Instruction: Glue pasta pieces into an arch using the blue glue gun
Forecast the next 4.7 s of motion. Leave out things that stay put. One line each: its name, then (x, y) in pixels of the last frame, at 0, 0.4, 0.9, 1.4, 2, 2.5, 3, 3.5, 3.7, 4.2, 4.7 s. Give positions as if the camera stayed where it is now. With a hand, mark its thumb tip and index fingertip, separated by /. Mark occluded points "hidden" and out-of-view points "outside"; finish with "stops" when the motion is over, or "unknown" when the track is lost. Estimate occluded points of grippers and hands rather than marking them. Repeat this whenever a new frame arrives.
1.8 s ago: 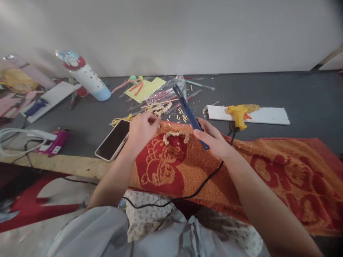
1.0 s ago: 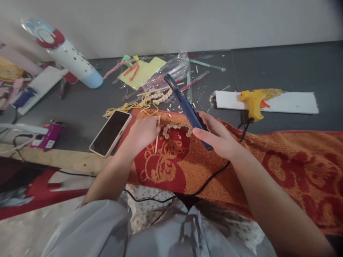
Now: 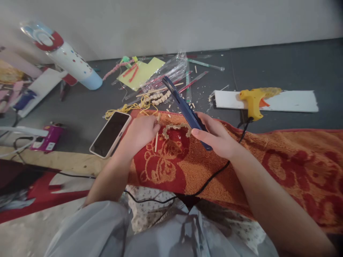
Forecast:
thin pale stick: (156, 141) (157, 106) hidden hidden (159, 103) (159, 103) (159, 100) (170, 81) (172, 77) (168, 83) (168, 85)
left hand: (158, 124)/(156, 130) (156, 108)/(155, 112) (153, 109)/(158, 108) (155, 109)/(161, 106) (154, 109)/(161, 109) (153, 110)/(162, 112) (154, 106)/(158, 107) (202, 117)/(195, 108) (204, 118)/(195, 107) (196, 119)/(189, 110) (194, 117)/(189, 108)
right hand: (190, 129)/(188, 124) (188, 131)/(183, 119) (184, 140)/(177, 119) (185, 139)/(180, 120) (187, 138)/(181, 120) (186, 138)/(179, 120) (184, 133)/(179, 121) (190, 130)/(179, 117) (191, 130)/(179, 114) (186, 132)/(177, 116) (185, 130)/(176, 115)

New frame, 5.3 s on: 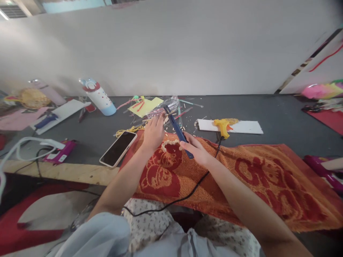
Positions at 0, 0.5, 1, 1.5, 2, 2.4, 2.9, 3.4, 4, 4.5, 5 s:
left hand: (161, 123)/(165, 114) (161, 124)/(164, 120) (159, 121)/(162, 124) (162, 120)/(163, 125) (158, 125)/(161, 123) (160, 122)/(161, 121) (161, 122)/(161, 122) (161, 120)/(162, 122) (162, 120)/(162, 124) (162, 121)/(161, 125) (164, 122)/(159, 126)

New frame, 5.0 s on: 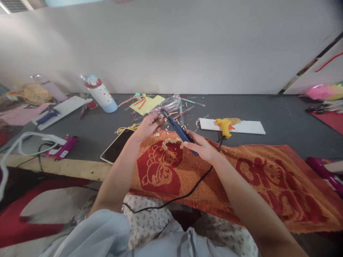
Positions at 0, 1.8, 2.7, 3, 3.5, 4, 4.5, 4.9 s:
thin pale stick: (163, 119) (129, 136) hidden hidden hidden hidden hidden hidden
short pale stick piece: hidden (181, 175) (181, 172) (182, 172) (158, 131) (161, 134) hidden hidden
left hand: (165, 120)/(161, 124) (187, 129)/(182, 132) (180, 176)/(181, 171) (178, 174)/(181, 175) (157, 133)/(158, 131) (161, 136)/(161, 135) (151, 127)/(153, 125) (145, 130)/(149, 128)
right hand: (182, 143)/(179, 137) (180, 136)/(176, 133) (188, 127)/(191, 134) (188, 127)/(190, 134) (187, 129)/(190, 134) (186, 131)/(190, 135) (186, 131)/(189, 136) (185, 133)/(189, 138)

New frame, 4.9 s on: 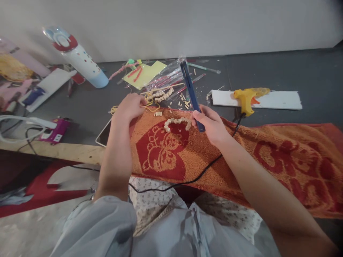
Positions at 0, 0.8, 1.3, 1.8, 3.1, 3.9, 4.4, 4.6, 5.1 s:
thin pale stick: hidden hidden hidden hidden hidden (155, 84) (155, 84) (157, 84) (166, 86)
left hand: (142, 109)/(146, 106) (141, 108)/(144, 109) (143, 98)/(145, 97) (144, 92)/(140, 80) (153, 90)/(156, 91) (152, 78)/(157, 86) (144, 78)/(149, 85) (148, 78)/(155, 85) (163, 87)/(161, 91)
right hand: (192, 111)/(196, 117) (191, 111)/(196, 117) (191, 111)/(197, 119) (190, 111)/(195, 118) (188, 115)/(191, 119) (184, 121)/(187, 119) (184, 120)/(187, 118) (184, 120)/(187, 118) (193, 114)/(193, 116)

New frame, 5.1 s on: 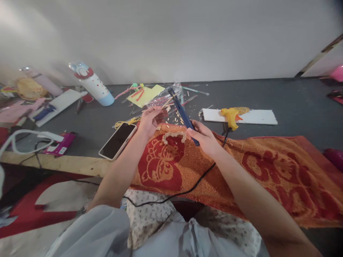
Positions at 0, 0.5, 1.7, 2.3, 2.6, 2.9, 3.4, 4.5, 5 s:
thin pale stick: (165, 106) (163, 109) hidden (149, 142) (150, 139) (150, 140) (150, 141) (153, 131) (154, 131)
left hand: (162, 107)/(161, 110) (166, 111)/(165, 116) (152, 133)/(150, 136) (152, 132)/(150, 134) (152, 132)/(150, 134) (152, 133)/(150, 134) (153, 133)/(152, 132) stops
right hand: (186, 128)/(187, 130) (182, 135)/(179, 129) (184, 131)/(188, 133) (181, 134)/(185, 135) (187, 126)/(191, 133) (189, 123)/(192, 133) (186, 126)/(189, 132) (184, 128)/(189, 133) (183, 128)/(189, 133)

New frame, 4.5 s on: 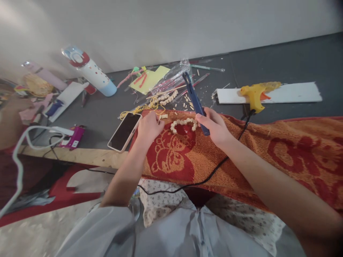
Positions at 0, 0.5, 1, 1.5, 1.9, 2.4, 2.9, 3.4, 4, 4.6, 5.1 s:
thin pale stick: (159, 119) (160, 119) hidden hidden hidden (156, 113) (156, 113) hidden hidden hidden hidden
left hand: (159, 121)/(158, 121) (160, 120)/(158, 119) (160, 120)/(158, 119) (158, 117)/(157, 119) (154, 109)/(151, 109) (157, 108)/(153, 112) (159, 112)/(155, 115) (161, 110)/(156, 116) (160, 111)/(155, 115) (158, 111)/(155, 113) (163, 111)/(165, 113)
right hand: (194, 114)/(201, 119) (194, 114)/(200, 119) (193, 114)/(200, 120) (193, 115)/(199, 119) (186, 130)/(184, 117) (183, 137)/(178, 121) (184, 137)/(178, 122) (183, 138)/(177, 122) (184, 137)/(179, 122) (184, 134)/(178, 124) (190, 122)/(186, 118)

